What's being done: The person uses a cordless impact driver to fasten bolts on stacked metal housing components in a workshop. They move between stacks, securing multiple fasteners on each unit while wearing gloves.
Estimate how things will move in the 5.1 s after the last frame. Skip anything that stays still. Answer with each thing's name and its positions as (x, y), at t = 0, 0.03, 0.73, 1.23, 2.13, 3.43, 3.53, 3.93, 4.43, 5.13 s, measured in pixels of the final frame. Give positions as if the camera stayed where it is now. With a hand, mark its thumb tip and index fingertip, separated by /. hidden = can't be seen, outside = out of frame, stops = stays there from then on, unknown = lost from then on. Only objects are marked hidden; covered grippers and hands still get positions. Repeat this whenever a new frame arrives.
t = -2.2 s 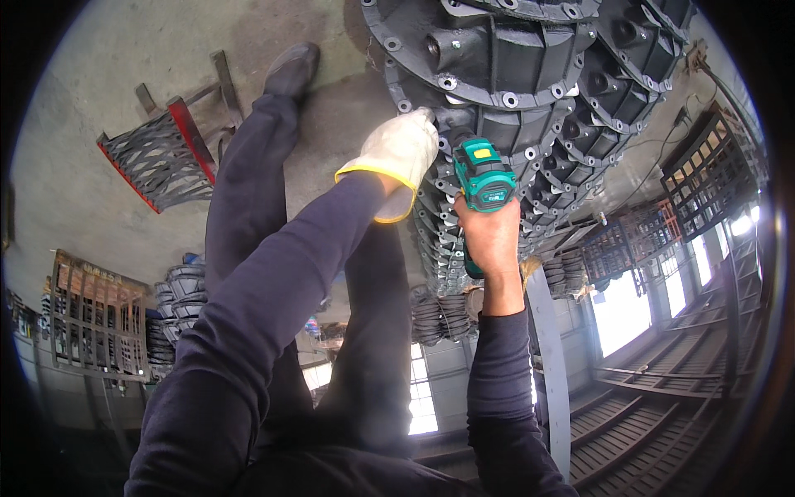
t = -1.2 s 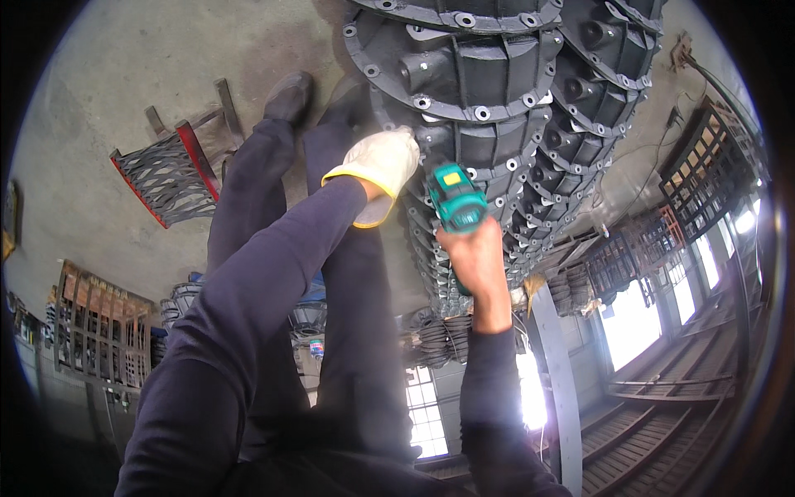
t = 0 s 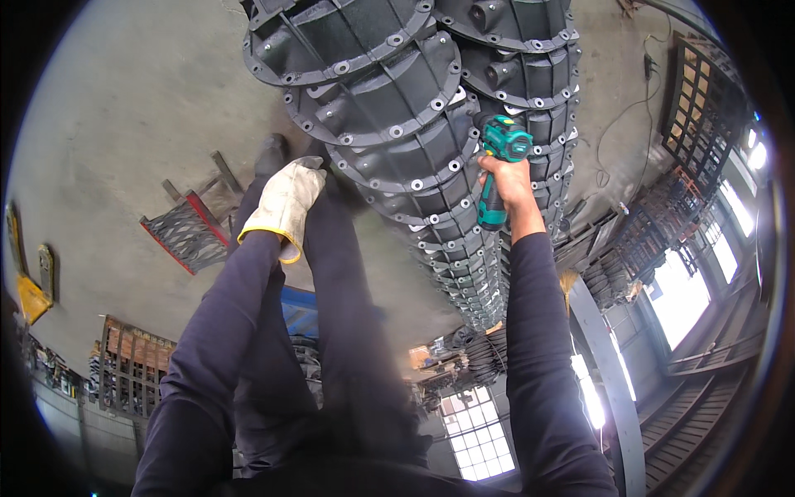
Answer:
teal cordless impact driver: (502, 147) (501, 146) (494, 148) (503, 155) (484, 133) (491, 77) (490, 77) (491, 75) (492, 75) (408, 178)
left hand: (313, 183)/(317, 173) (314, 181)/(318, 170) (299, 120)/(307, 119) (281, 131)/(276, 136) (288, 121)/(281, 126) (276, 112)/(270, 122) (275, 112)/(269, 121) (269, 102)/(265, 112) (271, 95)/(263, 105) (268, 95)/(262, 102)
right hand: (480, 159)/(484, 156) (480, 158)/(482, 156) (478, 161)/(477, 160) (481, 168)/(483, 163) (455, 145)/(458, 133) (467, 95)/(469, 94) (466, 96)/(470, 93) (469, 94)/(469, 92) (468, 93)/(468, 92) (380, 203)/(384, 185)

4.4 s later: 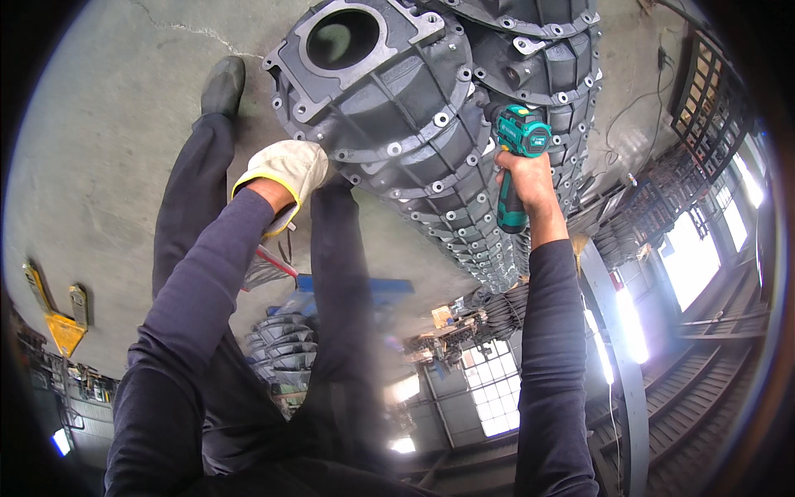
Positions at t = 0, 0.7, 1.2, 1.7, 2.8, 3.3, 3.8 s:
teal cordless impact driver: (520, 138) (450, 233) (416, 233) (408, 228) (404, 228) (407, 237) (367, 200)
right hand: (499, 157)/(499, 152) (430, 254)/(431, 237) (394, 254)/(395, 240) (387, 245)/(391, 246) (390, 241)/(399, 245) (393, 259)/(399, 247) (344, 230)/(354, 217)

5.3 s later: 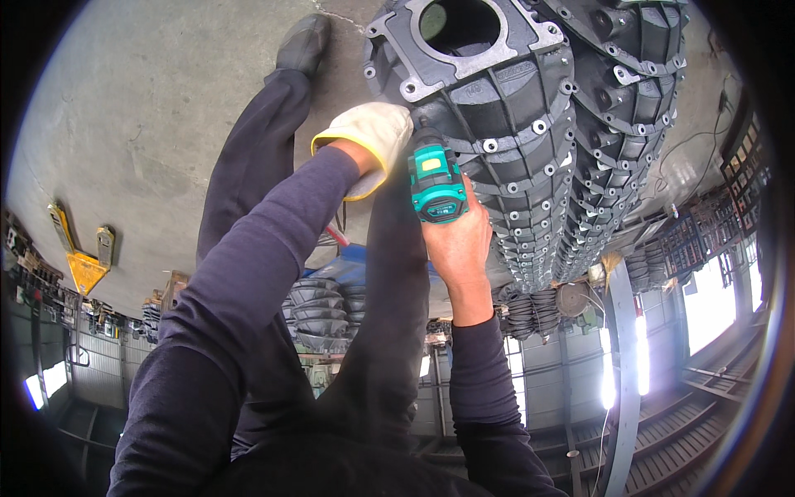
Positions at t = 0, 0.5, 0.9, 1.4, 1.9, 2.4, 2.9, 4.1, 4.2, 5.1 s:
teal cordless impact driver: (435, 180) (439, 180) (444, 178) (452, 178) (387, 215) (419, 207) (416, 211) (455, 221) (480, 218) (604, 127)
left hand: (395, 130)/(393, 131) (395, 129)/(395, 129) (402, 129)/(400, 129) (381, 121)/(380, 122) (373, 132)/(374, 120) (348, 87)/(354, 81) (376, 94)/(381, 85) (376, 108)/(377, 99) (385, 122)/(377, 111) (394, 149)/(381, 152)
right hand: (417, 201)/(445, 170) (422, 199)/(446, 175) (425, 197)/(448, 169) (427, 209)/(437, 207) (397, 249)/(422, 198) (408, 239)/(430, 199) (406, 239)/(424, 205) (425, 232)/(436, 213) (448, 221)/(463, 203) (572, 131)/(575, 127)

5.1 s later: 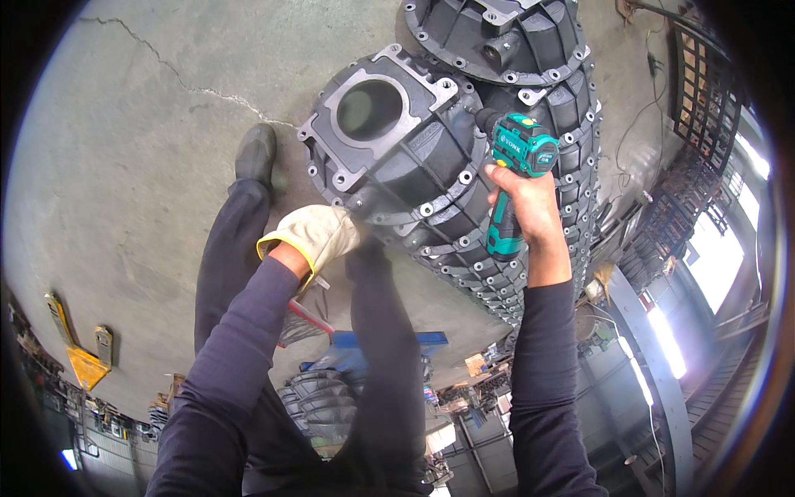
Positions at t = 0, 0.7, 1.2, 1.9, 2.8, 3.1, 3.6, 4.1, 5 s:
teal cordless impact driver: (519, 153) (528, 141) (527, 139) (539, 159) (406, 354) (368, 342) (283, 391) (211, 308) (437, 53)
left hand: (344, 235)/(334, 240) (345, 226)/(339, 233) (345, 219)/(337, 223) (344, 209)/(334, 209) (116, 368)/(113, 332) (103, 377)/(102, 369) unknown
right hand: (490, 170)/(493, 165) (507, 168)/(507, 161) (507, 167)/(508, 161) (522, 193)/(514, 174) (386, 370)/(383, 372) (345, 359)/(344, 356) (260, 394)/(264, 391) (173, 317)/(182, 316) (449, 10)/(433, 14)

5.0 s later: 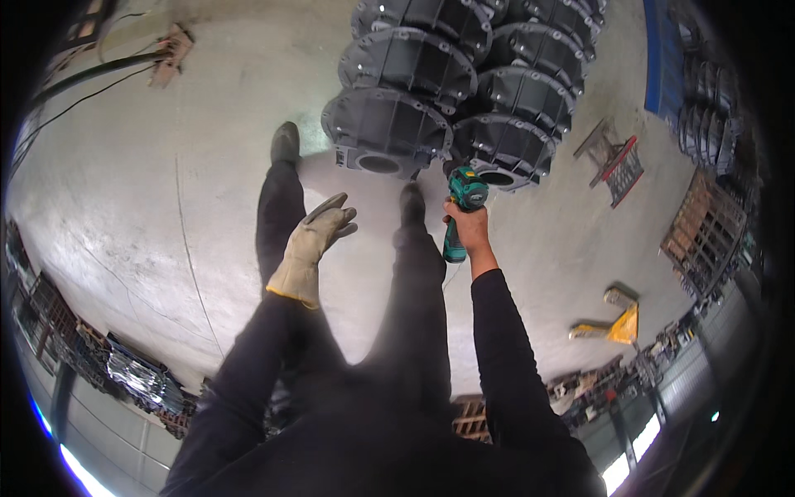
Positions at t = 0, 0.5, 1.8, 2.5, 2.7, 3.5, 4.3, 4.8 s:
teal cordless impact driver: (466, 194) (452, 199) (429, 196) (425, 188) (438, 199) (361, 184) (348, 183) (348, 181)
left hand: (339, 216)/(341, 201) (361, 214)/(373, 206) (353, 210)/(355, 211) (354, 203)/(357, 199) (352, 198)/(356, 197) (325, 167)/(327, 161) (334, 143)/(339, 136) (336, 141)/(341, 137)
right hand: (446, 204)/(447, 201) (429, 202)/(434, 196) (415, 203)/(436, 195) (414, 204)/(437, 185) (420, 210)/(438, 195) (344, 195)/(355, 195) (338, 192)/(355, 172) (337, 189)/(357, 170)

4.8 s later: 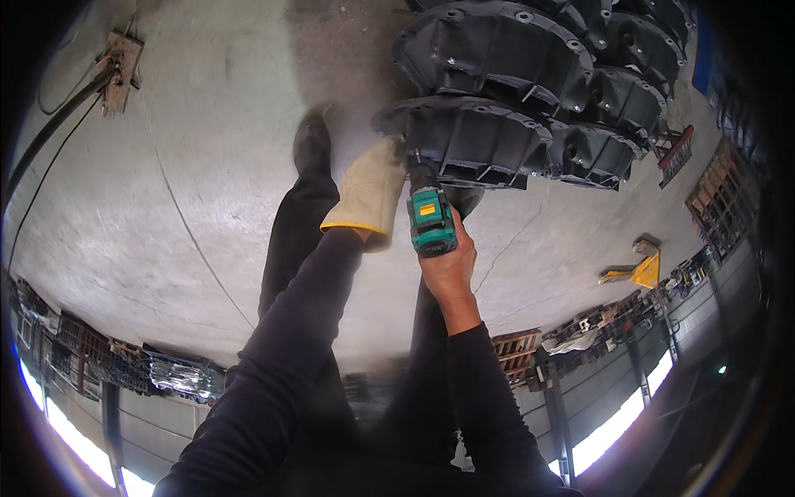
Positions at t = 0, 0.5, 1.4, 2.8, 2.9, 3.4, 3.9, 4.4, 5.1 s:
teal cordless impact driver: (430, 219) (401, 205) (369, 208) (575, 177) (578, 180) (573, 180) (573, 176) (574, 174) (531, 219)
left hand: (398, 154)/(398, 141) (379, 148)/(380, 138) (314, 159)/(310, 127) (343, 34)/(358, 33) (342, 38)/(353, 40) (341, 42)/(340, 43) (332, 51)/(334, 55) (367, 34)/(387, 36) (375, 51)/(372, 52)
right hand: (418, 231)/(438, 201) (402, 226)/(421, 193) (372, 238)/(396, 194) (553, 163)/(551, 160) (554, 166)/(552, 168) (547, 173)/(546, 170) (547, 169)/(548, 166) (552, 175)/(550, 161) (505, 219)/(512, 197)

